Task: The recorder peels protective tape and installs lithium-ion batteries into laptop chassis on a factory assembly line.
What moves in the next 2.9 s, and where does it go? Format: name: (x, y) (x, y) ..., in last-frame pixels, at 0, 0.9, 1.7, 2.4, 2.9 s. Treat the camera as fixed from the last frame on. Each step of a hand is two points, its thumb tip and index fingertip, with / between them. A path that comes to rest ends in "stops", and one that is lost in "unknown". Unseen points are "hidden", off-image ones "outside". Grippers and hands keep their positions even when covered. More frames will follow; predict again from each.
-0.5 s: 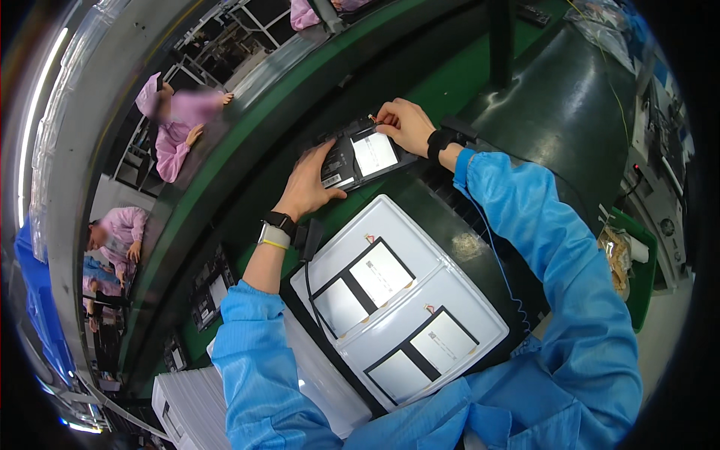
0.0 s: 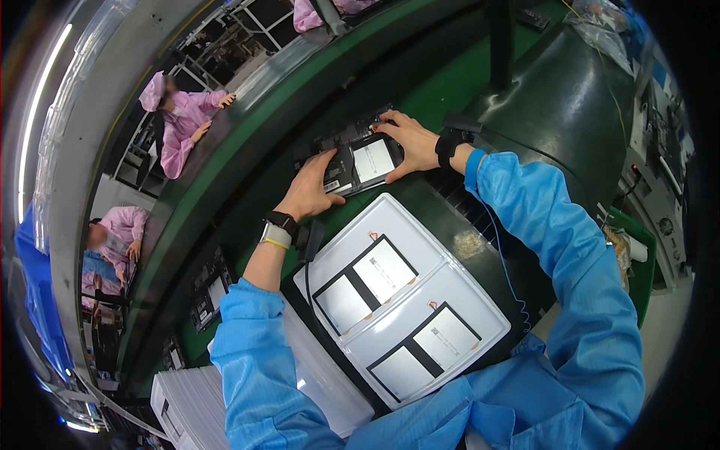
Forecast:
white-labelled battery with black edges: (372, 160) (361, 175) (335, 179) stops
clear sheet of black tape strips: (461, 204) hidden (473, 196) (387, 244) (382, 273)
left hand: (341, 202)/(333, 151) (344, 205)/(330, 168) (360, 266)/(350, 257) (344, 265)/(318, 243) (336, 255)/(322, 241)
right hand: (390, 180)/(377, 127) (379, 188)/(366, 156) (469, 176)/(488, 139) (378, 226)/(372, 204) (360, 255)/(331, 250)

